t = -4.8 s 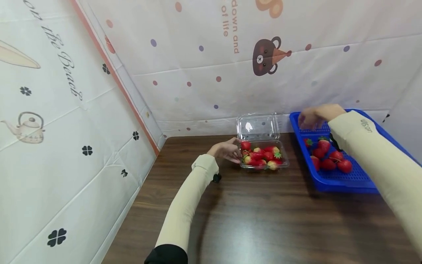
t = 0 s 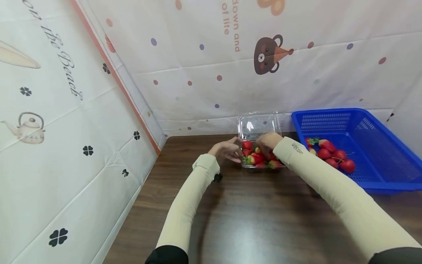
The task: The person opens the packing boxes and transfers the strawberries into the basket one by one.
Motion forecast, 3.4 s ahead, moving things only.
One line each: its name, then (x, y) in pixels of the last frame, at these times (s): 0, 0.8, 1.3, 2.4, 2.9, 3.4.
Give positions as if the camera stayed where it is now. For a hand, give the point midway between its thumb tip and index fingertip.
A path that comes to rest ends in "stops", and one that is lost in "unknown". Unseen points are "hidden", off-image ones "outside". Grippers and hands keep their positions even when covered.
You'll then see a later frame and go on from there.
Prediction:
red strawberry: (268, 154) (283, 130) (330, 128) hidden hidden hidden
right hand: (272, 156) (282, 132) (332, 133) (294, 126) (277, 155) (276, 154)

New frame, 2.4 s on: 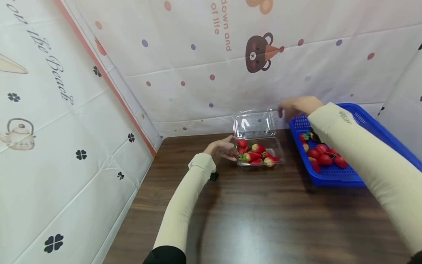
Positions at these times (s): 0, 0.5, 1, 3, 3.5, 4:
right hand: (287, 124) (271, 153) (270, 152) unknown

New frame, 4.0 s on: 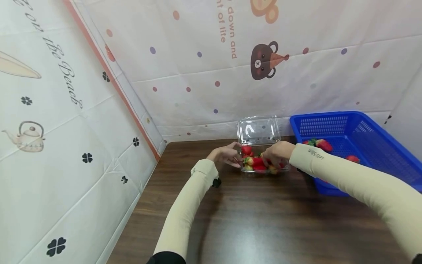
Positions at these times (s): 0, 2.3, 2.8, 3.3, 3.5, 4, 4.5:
red strawberry with pale top: (270, 159) (270, 159) (270, 159) (270, 159) (275, 161) (276, 141) (339, 132)
right hand: (278, 170) (332, 155) unknown

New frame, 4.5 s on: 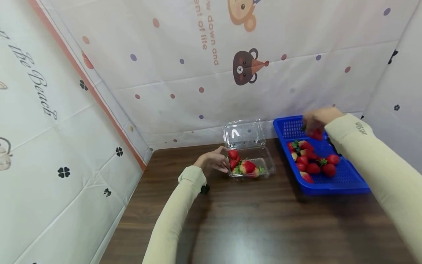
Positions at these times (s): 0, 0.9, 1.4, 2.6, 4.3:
red strawberry with pale top: (316, 134) (318, 158) hidden hidden hidden
large leafy strawberry: (248, 167) (248, 167) (248, 167) (252, 167) (314, 162)
right hand: (311, 133) (314, 155) unknown

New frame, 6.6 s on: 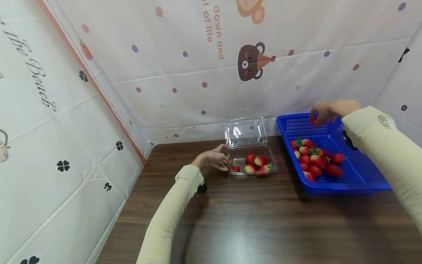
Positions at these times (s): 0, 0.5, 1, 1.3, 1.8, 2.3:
red strawberry: (314, 120) (319, 134) (324, 148) stops

